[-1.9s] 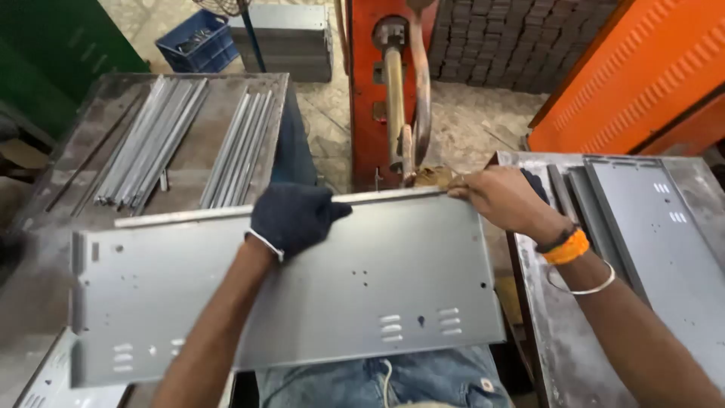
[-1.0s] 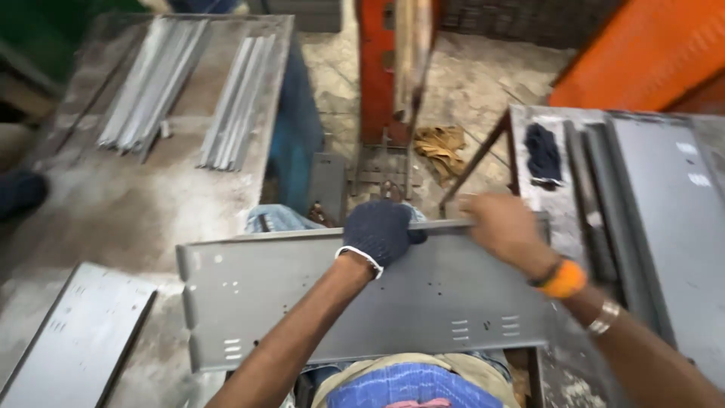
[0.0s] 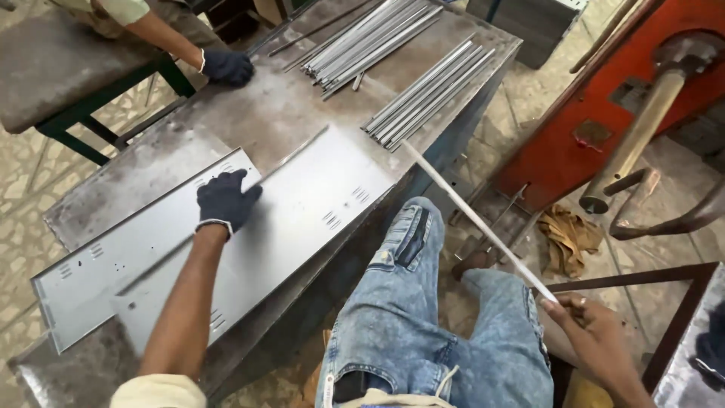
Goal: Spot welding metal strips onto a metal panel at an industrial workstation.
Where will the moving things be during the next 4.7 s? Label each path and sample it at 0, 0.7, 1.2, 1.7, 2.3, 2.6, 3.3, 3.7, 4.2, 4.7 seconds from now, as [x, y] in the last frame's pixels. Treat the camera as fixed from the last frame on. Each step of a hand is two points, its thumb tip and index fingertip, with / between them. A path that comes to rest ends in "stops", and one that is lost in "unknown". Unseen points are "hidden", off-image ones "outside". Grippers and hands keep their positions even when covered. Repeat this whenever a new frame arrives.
grey louvered metal panel: [255, 244] [248, 251] [320, 215] stops
long metal guide bar: [498, 241] [482, 267] [541, 284] outside outside outside outside outside outside outside
left hand: [259, 187]/[248, 179] [317, 238]/[316, 224] [513, 237]/[513, 233] outside outside outside outside [662, 289]/[701, 279] [660, 312]/[697, 302] [692, 350]/[721, 338]
right hand: [549, 308]/[547, 305] [528, 324]/[531, 319] [584, 369]/[598, 368] outside outside outside unknown

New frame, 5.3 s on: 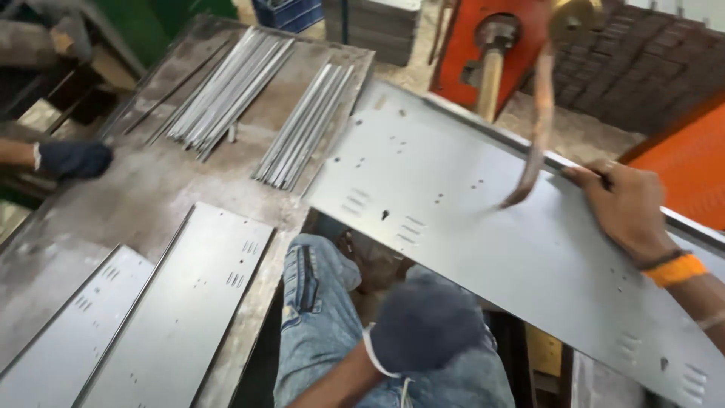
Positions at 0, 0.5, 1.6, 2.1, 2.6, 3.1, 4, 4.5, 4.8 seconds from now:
grey louvered metal panel: [510, 232] [502, 218] [519, 229] [533, 229] [536, 232] [535, 233] [521, 237] stops
long metal guide bar: [572, 170] [557, 163] [555, 153] [550, 153] [553, 154] [556, 149] [547, 154] stops
thin metal channel strip: hidden [316, 124] [313, 114] [353, 146] [314, 179] [544, 156] [535, 158] stops
left hand: [469, 327]/[473, 319] [291, 185]/[284, 183] [281, 199]/[286, 197] [177, 187]/[190, 170] [155, 185]/[161, 169] [398, 142]/[385, 139] [371, 109]/[384, 105] [389, 133]/[393, 119] [389, 135]/[391, 122]
right hand: [573, 172]/[574, 169] [571, 173]/[577, 191] [562, 155]/[562, 151] [549, 150]/[550, 150] [552, 152]/[554, 152] [554, 148]/[557, 155] [560, 163]/[550, 144] [570, 168]/[544, 140] [569, 168]/[544, 142]

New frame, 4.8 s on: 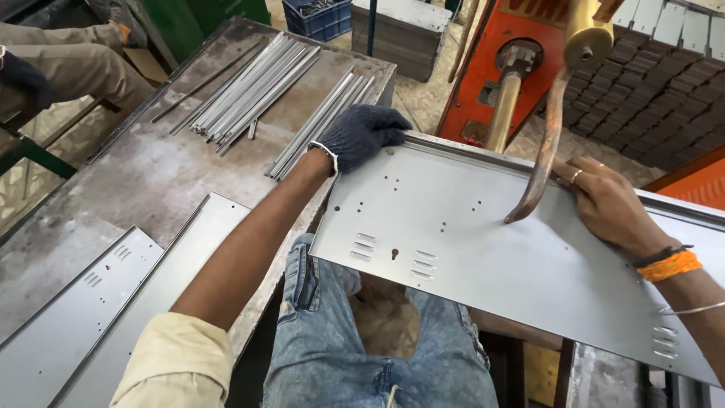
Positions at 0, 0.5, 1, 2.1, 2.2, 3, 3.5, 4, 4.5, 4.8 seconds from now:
grey louvered metal panel: [521, 255] [532, 253] [544, 266] [500, 302] [503, 304] [583, 332] [586, 332] [642, 374] [612, 358] [513, 295]
long metal guide bar: [555, 172] [561, 179] [564, 183] [511, 215] [514, 215] [602, 243] [603, 241] [660, 281] [637, 264] [538, 214]
thin metal channel strip: [538, 176] [553, 185] [561, 189] [509, 221] [513, 221] [600, 250] [601, 248] [658, 288] [635, 271] [536, 220]
left hand: [402, 139]/[406, 127] [414, 148]/[410, 143] [410, 147]/[411, 141] [368, 181]/[358, 176] [369, 179]/[361, 173] [447, 192]/[449, 184] [460, 188]/[452, 182] [517, 196]/[512, 196] [486, 186]/[485, 184] [382, 139]/[380, 141]
right hand: [576, 189]/[553, 161] [576, 193]/[548, 168] outside/[724, 222] [684, 269]/[687, 265] [684, 268]/[688, 264] [628, 260]/[642, 263] [636, 260]/[647, 261] [710, 313]/[721, 322] [689, 296]/[699, 300] [614, 255]/[623, 247]

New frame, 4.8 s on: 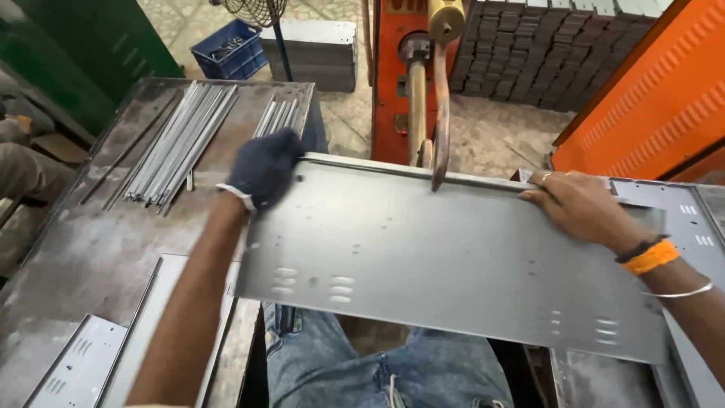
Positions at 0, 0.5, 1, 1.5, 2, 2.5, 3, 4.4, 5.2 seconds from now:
grey louvered metal panel: [453, 255] [392, 262] [358, 257] [349, 254] [303, 260] [304, 267] [347, 345] [194, 375] [121, 395]
long metal guide bar: [453, 178] [402, 182] [367, 184] [349, 185] [314, 187] [310, 196] [352, 269] [376, 251] [281, 261]
thin metal channel strip: [453, 184] [409, 189] [379, 187] [352, 181] [322, 191] [319, 196] [354, 281] [97, 368] [59, 385]
left hand: [299, 149]/[299, 151] [411, 191]/[404, 181] [396, 192]/[361, 198] [394, 193]/[358, 204] [351, 197]/[319, 203] [347, 207]/[311, 212] [407, 284]/[374, 277] [199, 288]/[193, 294] [220, 346]/[204, 323]
right hand: [524, 195]/[531, 186] [455, 192]/[472, 198] [475, 187]/[486, 186] [476, 190]/[480, 189] [472, 196]/[487, 199] [484, 206]/[486, 207] [449, 292]/[449, 257] [437, 285]/[438, 282] [329, 277]/[330, 276]

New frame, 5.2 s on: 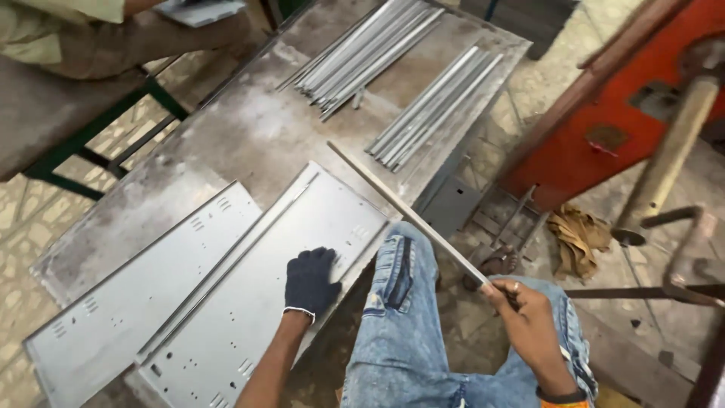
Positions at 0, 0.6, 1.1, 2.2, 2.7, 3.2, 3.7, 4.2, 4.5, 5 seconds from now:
grey louvered metal panel: [261, 292] [298, 258] stops
grey louvered metal panel: outside outside outside hidden hidden outside outside [710, 263] [692, 250] outside
long metal guide bar: [442, 244] outside outside hidden hidden hidden outside outside outside outside
thin metal channel strip: [230, 266] [240, 248] stops
thin metal channel strip: hidden hidden hidden hidden hidden hidden hidden [482, 112] [455, 112] [450, 129]
left hand: [340, 284]/[335, 256] [666, 396]/outside outside outside outside outside outside [414, 202]/[407, 193] [417, 172]/[410, 168] [399, 181]/[389, 184]
right hand: [491, 293]/[489, 290] outside outside outside unknown

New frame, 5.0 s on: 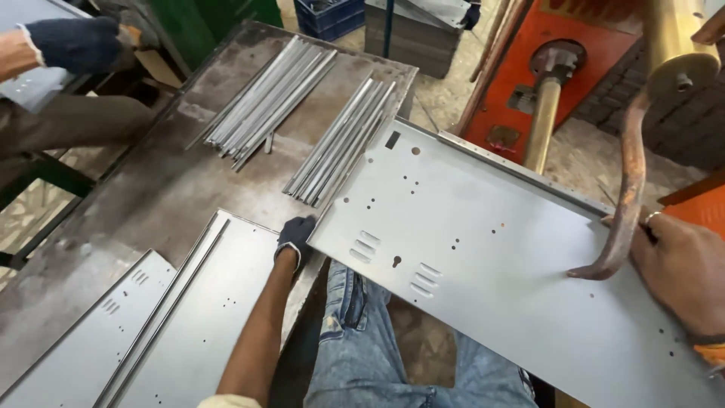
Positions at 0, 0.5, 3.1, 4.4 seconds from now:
grey louvered metal panel: [532, 272] [528, 268] hidden [575, 303]
long metal guide bar: [595, 209] [593, 207] hidden [623, 222]
thin metal channel strip: [351, 164] [334, 164] [234, 189] [605, 261]
left hand: [316, 221]/[308, 226] [295, 231]/[292, 230] [226, 305]/[244, 300] [466, 176]/[463, 159]

